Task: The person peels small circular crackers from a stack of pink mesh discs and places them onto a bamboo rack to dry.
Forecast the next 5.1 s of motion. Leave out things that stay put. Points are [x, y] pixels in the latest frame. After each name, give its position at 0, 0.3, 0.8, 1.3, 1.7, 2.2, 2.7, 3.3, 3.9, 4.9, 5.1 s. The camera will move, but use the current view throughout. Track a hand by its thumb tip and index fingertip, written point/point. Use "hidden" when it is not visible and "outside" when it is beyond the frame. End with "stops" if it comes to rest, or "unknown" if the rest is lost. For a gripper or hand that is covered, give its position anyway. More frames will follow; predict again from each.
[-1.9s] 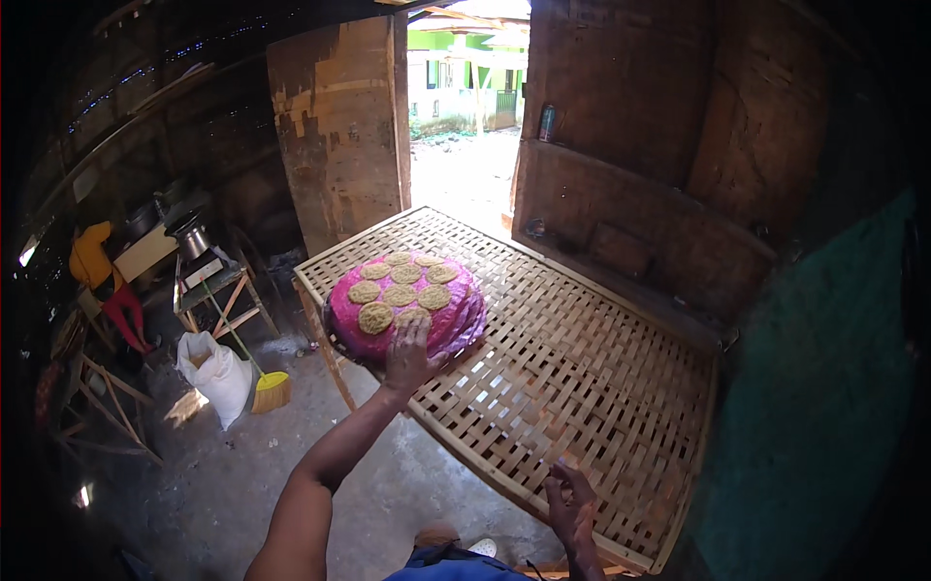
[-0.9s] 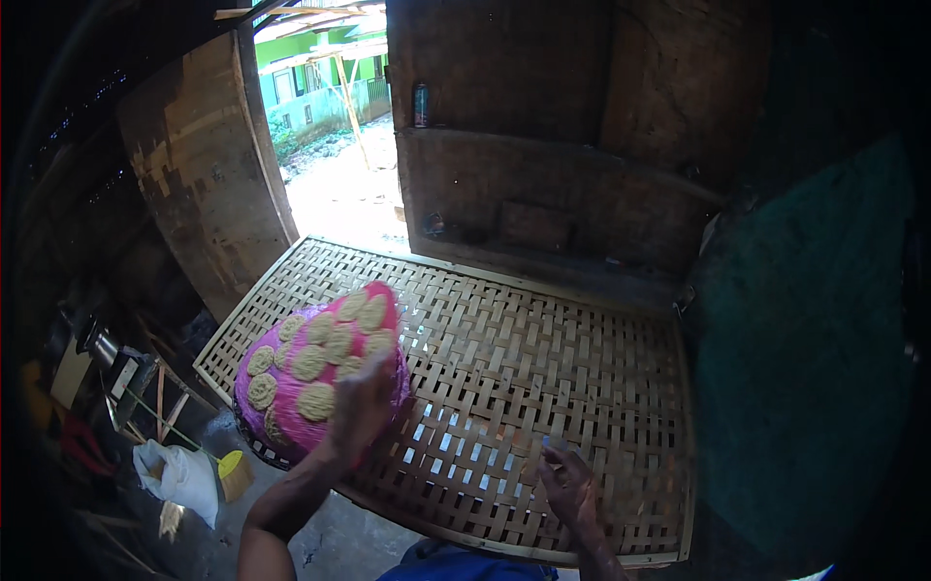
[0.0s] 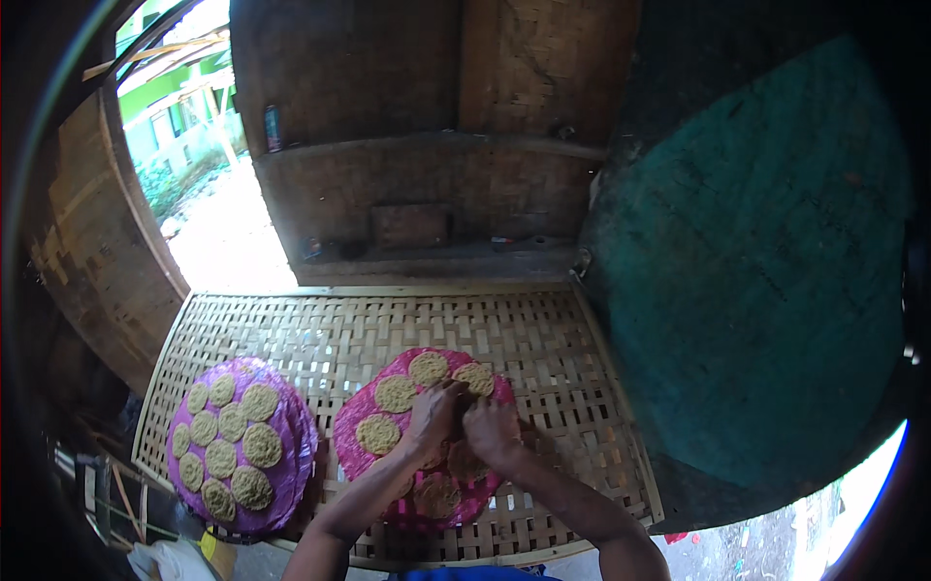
round cracker: [448, 411] [493, 409] [555, 301] [557, 297] stops
round cracker: [473, 378] [473, 378] [476, 388] [476, 390] [494, 393] [527, 328] [533, 299] stops
round cracker: [428, 367] [428, 367] [428, 367] [428, 367] [428, 367] [428, 367] [428, 367] [447, 365] [454, 363] [509, 299] [503, 298]
left hand: [463, 402]/[467, 387] [464, 383]/[461, 368] [469, 390]/[458, 376] [472, 385]/[461, 380] [488, 372]/[478, 365] [506, 330]/[505, 327] [519, 298]/[517, 294] [443, 390]/[444, 378] [452, 378]/[448, 365] [499, 294]/[491, 287] [466, 304]/[462, 296]
right hand: [474, 425]/[477, 414] [499, 404]/[508, 403] [566, 301]/[567, 297] [561, 301]/[567, 287] [489, 410]/[502, 371] [527, 340]/[529, 334] [547, 300]/[551, 288] [458, 389]/[458, 378] [469, 380]/[465, 369] [517, 296]/[525, 290] [490, 330]/[493, 324]

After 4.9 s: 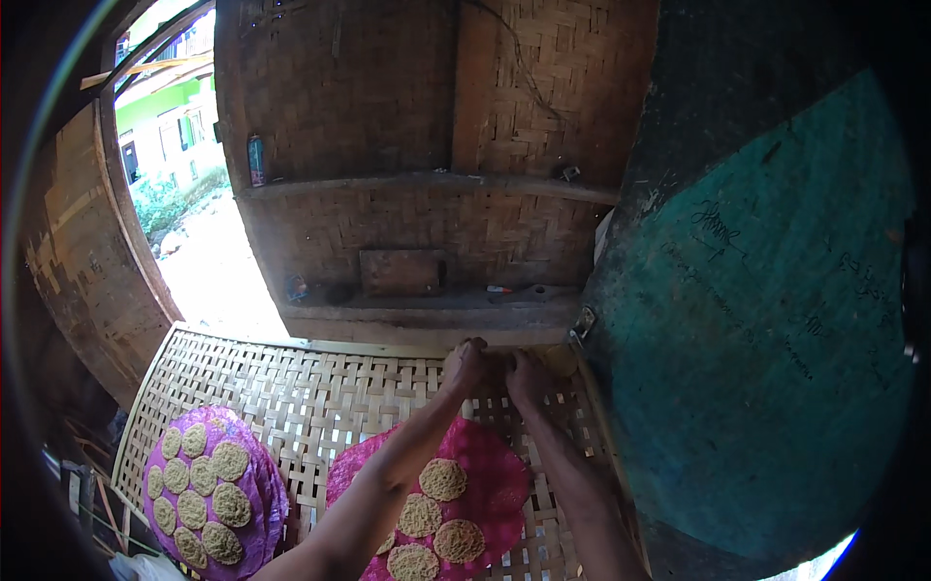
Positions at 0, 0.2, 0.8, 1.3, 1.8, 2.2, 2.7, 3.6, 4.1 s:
round cracker: [388, 471] [388, 471] [390, 458] [482, 409] [562, 384] [569, 391] stops
round cracker: [442, 479] [442, 479] [442, 479] [442, 479] [442, 479] [442, 479] [464, 486] [524, 393] [534, 392]
round cracker: [359, 505] [359, 505] [359, 505] [359, 505] [359, 505] [359, 505] [359, 505] [359, 505] [396, 485]
left hand: [488, 355]/[480, 346] [449, 369]/[445, 359] [390, 468]/[397, 453] [476, 396]/[476, 385] [545, 385]/[545, 377] [456, 455]/[457, 447] [461, 488]/[465, 474] [516, 387]/[501, 373] [385, 467]/[390, 456]
right hand: [507, 359]/[516, 351] [474, 399]/[479, 392] [406, 462]/[408, 455] [490, 397]/[492, 391] [569, 381]/[575, 363] [484, 484]/[485, 464] [480, 474]/[481, 465] [539, 388]/[549, 375] [411, 493]/[411, 471]

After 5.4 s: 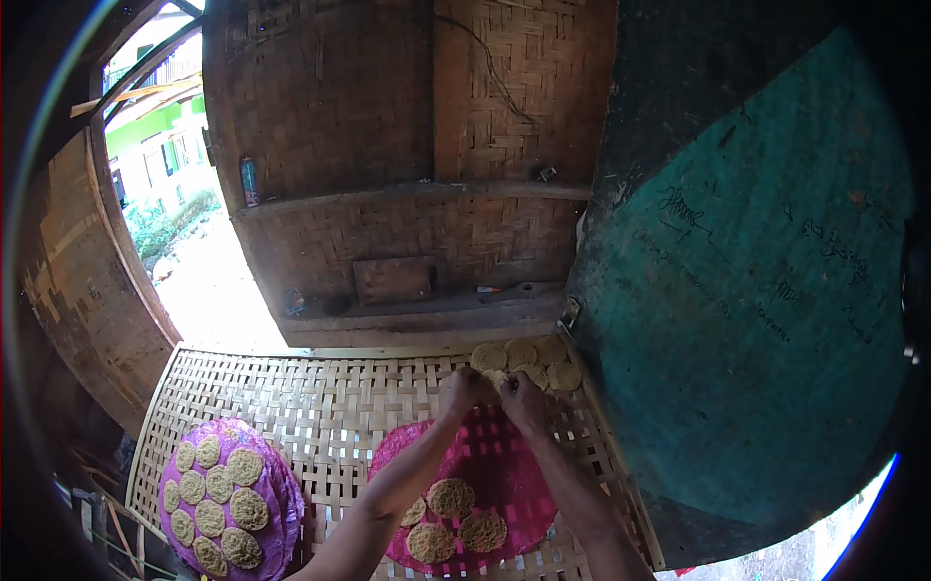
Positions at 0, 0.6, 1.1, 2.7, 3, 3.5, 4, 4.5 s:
round cracker: [449, 497] [449, 497] [445, 495] [575, 400] stops
round cracker: [482, 530] [482, 530] [482, 530] [477, 528] [484, 524] [515, 489] [541, 408] [534, 408]
left hand: [481, 380]/[474, 376] [450, 459]/[446, 453] [436, 503]/[436, 485] [469, 508]/[470, 498] [462, 530]/[470, 512] [497, 473]/[493, 464] [520, 408]/[510, 405] [461, 417]/[453, 400]
right hand: [500, 381]/[507, 378] [453, 505]/[456, 486] [448, 493]/[457, 484] [481, 541]/[483, 521] [479, 538]/[484, 524] [522, 466]/[521, 461] [541, 417]/[551, 397] [538, 425]/[547, 408]

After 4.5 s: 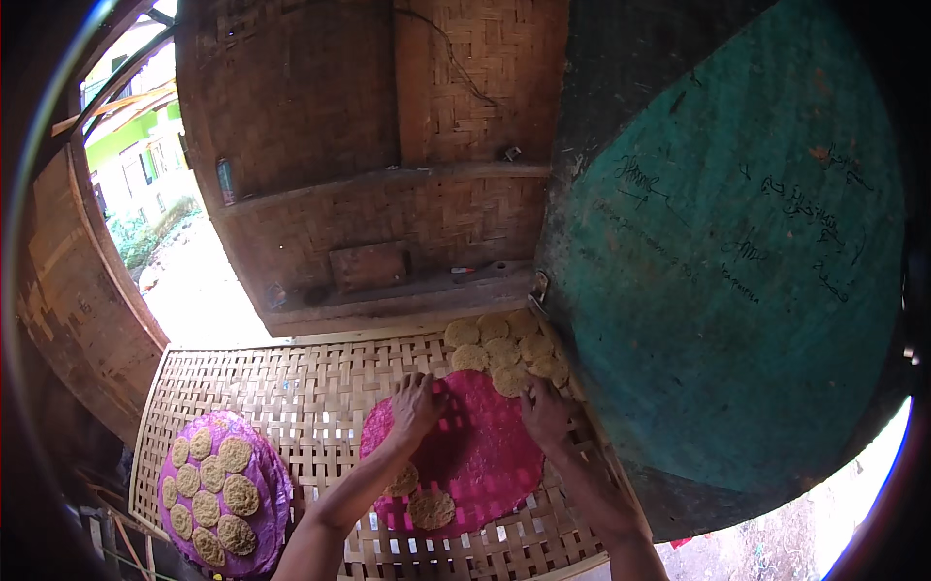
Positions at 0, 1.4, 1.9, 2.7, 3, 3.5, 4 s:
pink mesh disc: [452, 453] [411, 499] stops
round cracker: [400, 478] [397, 548] [398, 554] [447, 465] [481, 388] [475, 392] [475, 392]
round cracker: [431, 508] [431, 508] [431, 508] [431, 508] [464, 544] [456, 549] [404, 550]
left hand: [444, 393]/[435, 377] [400, 541]/[405, 518] [398, 549]/[398, 536] [463, 511]/[460, 479] [462, 546]/[467, 517] [457, 549]/[459, 529] [408, 548]/[412, 538]
right hand: [519, 398]/[527, 381] [520, 376]/[525, 366] [525, 370]/[528, 365] [456, 437]/[448, 442] [478, 383]/[479, 371] [466, 427]/[474, 412] [457, 485]/[460, 469]

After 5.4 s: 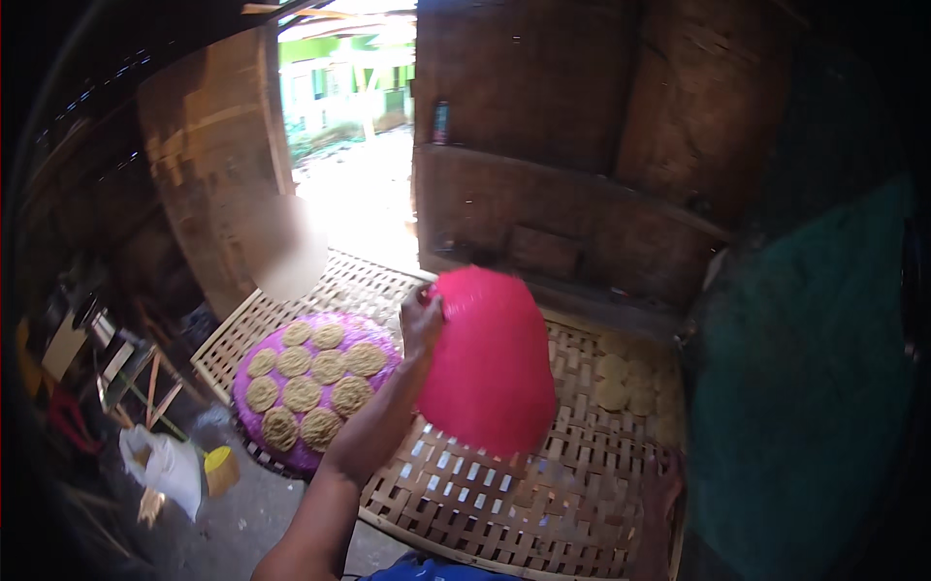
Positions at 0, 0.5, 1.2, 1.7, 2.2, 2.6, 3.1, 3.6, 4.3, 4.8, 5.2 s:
pink mesh disc: [484, 360] [290, 281] [285, 335] stops
basket stacked with purple mesh discs of crackers: [316, 391] [316, 391] [322, 398] [325, 392] [407, 438] [476, 478] stops
round cracker: [365, 359] [365, 359] [364, 359] [369, 347] [453, 379] [533, 421] [538, 420] [531, 416] [639, 423] stops
round cracker: [352, 395] [352, 395] [357, 396] [376, 380] [469, 417] [547, 462] [547, 469] [547, 469] [547, 469] [547, 469] [548, 448]
round cracker: [329, 366] [329, 366] [329, 366] [334, 360] [418, 402] [501, 448] [509, 448] stops
round cracker: [320, 427] [320, 427] [329, 428] [356, 416] [461, 464] [537, 510] stops
left hand: [435, 297]/[428, 288] [252, 307]/[240, 313] [251, 439]/[257, 438] [279, 456]/[274, 446] [384, 541]/[374, 522] [398, 578]/[396, 569] [510, 427]/[522, 420] [514, 423]/[528, 413] [634, 414]/[628, 407] [585, 425]/[583, 416] [549, 456]/[560, 444]
right hand: [651, 461]/[664, 447] [560, 455]/[566, 439] [385, 460]/[385, 455] [399, 434]/[397, 429] [487, 481]/[489, 469] [559, 528]/[557, 522] [537, 444]/[539, 432] [543, 422]/[548, 413] [641, 430]/[649, 419] [556, 467]/[568, 455] [551, 460]/[560, 448]

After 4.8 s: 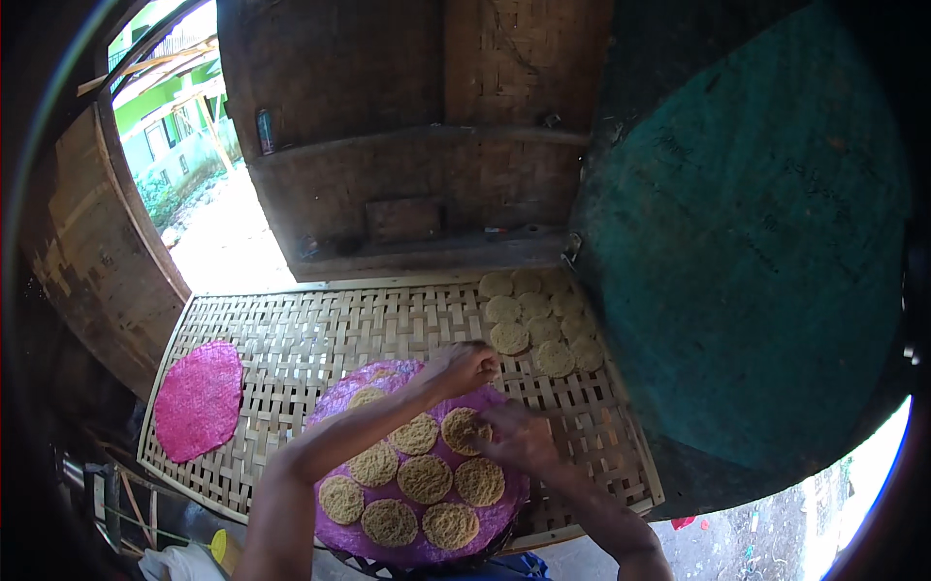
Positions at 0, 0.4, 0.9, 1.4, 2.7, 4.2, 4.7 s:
round cracker: [465, 430] [466, 415] [525, 358] [520, 366] [520, 366] [520, 366] hidden
round cracker: [413, 433] [413, 433] [413, 433] [413, 433] [598, 379] stops
round cracker: [479, 481] [479, 481] [479, 481] [479, 481] [479, 481] [559, 397] [555, 391]
left hand: [498, 377]/[493, 369] [469, 422]/[476, 407] [511, 352]/[507, 347] [436, 366]/[428, 357] [578, 371]/[577, 368] [548, 389]/[550, 378] [546, 372]/[538, 365]
right hand: [481, 431]/[489, 414] [477, 424]/[482, 409] [534, 364]/[534, 347] [415, 442]/[419, 420] [605, 383]/[612, 367] [570, 401]/[573, 390] [561, 394]/[572, 377]

